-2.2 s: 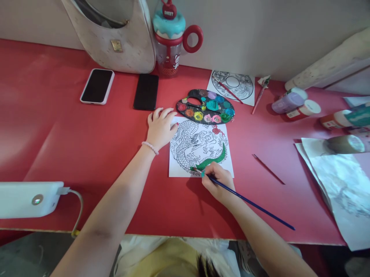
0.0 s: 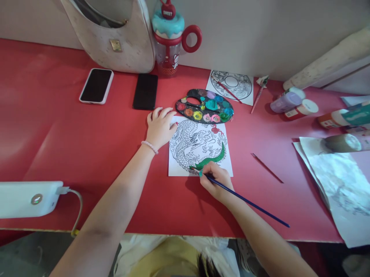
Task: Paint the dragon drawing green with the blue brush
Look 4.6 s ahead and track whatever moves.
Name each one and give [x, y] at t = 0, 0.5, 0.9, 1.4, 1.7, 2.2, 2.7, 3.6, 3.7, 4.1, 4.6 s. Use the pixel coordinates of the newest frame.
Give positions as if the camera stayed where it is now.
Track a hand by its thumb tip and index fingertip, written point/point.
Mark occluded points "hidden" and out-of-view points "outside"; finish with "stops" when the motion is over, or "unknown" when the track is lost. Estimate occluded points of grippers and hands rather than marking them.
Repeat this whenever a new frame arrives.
long blue paintbrush: [240, 197] [245, 203] [280, 156] [266, 129] [264, 129] [264, 130] [258, 150] [242, 199] [243, 199] [241, 199] [239, 198]
right hand: [203, 176]/[206, 178] [206, 176]/[209, 180] [242, 131]/[244, 139] [235, 110]/[240, 123] [235, 109]/[239, 121] [235, 109]/[239, 120] unknown

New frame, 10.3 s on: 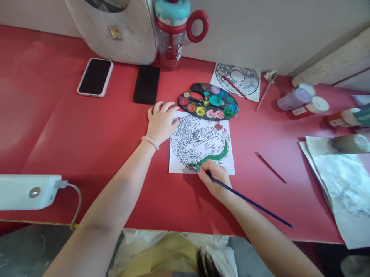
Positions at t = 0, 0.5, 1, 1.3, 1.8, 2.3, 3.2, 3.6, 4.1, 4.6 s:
long blue paintbrush: [241, 195] [243, 195] [246, 199] [243, 199] [261, 195] [254, 192] stops
right hand: [198, 168]/[208, 176] [198, 168]/[209, 176] [200, 166]/[210, 176] [202, 167]/[206, 171] [208, 164]/[211, 173] [207, 163]/[219, 176] stops

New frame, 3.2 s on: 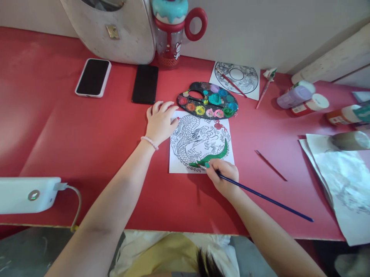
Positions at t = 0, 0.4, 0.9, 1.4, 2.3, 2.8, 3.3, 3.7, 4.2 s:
long blue paintbrush: [254, 192] [253, 192] [255, 192] [255, 192] [252, 194] [250, 193] [251, 192] [252, 192] [243, 201]
right hand: [207, 163]/[220, 176] [206, 163]/[220, 176] [207, 164]/[221, 176] [207, 164]/[221, 176] [205, 164]/[218, 176] [205, 163]/[218, 176] [205, 163]/[218, 176] [205, 162]/[219, 176] [206, 168]/[210, 174]

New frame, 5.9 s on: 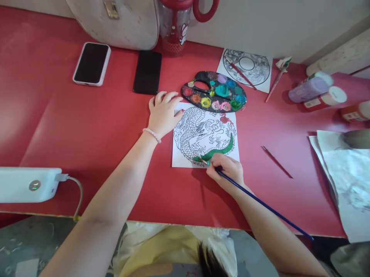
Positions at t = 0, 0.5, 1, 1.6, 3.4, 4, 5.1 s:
long blue paintbrush: [255, 199] [254, 197] [260, 194] [262, 187] [295, 119] [287, 115] [288, 117]
right hand: [211, 163]/[218, 173] [212, 163]/[218, 172] [211, 161]/[218, 171] [206, 158]/[214, 169] [264, 92]/[266, 108] [255, 95]/[260, 106] [262, 95]/[262, 106]

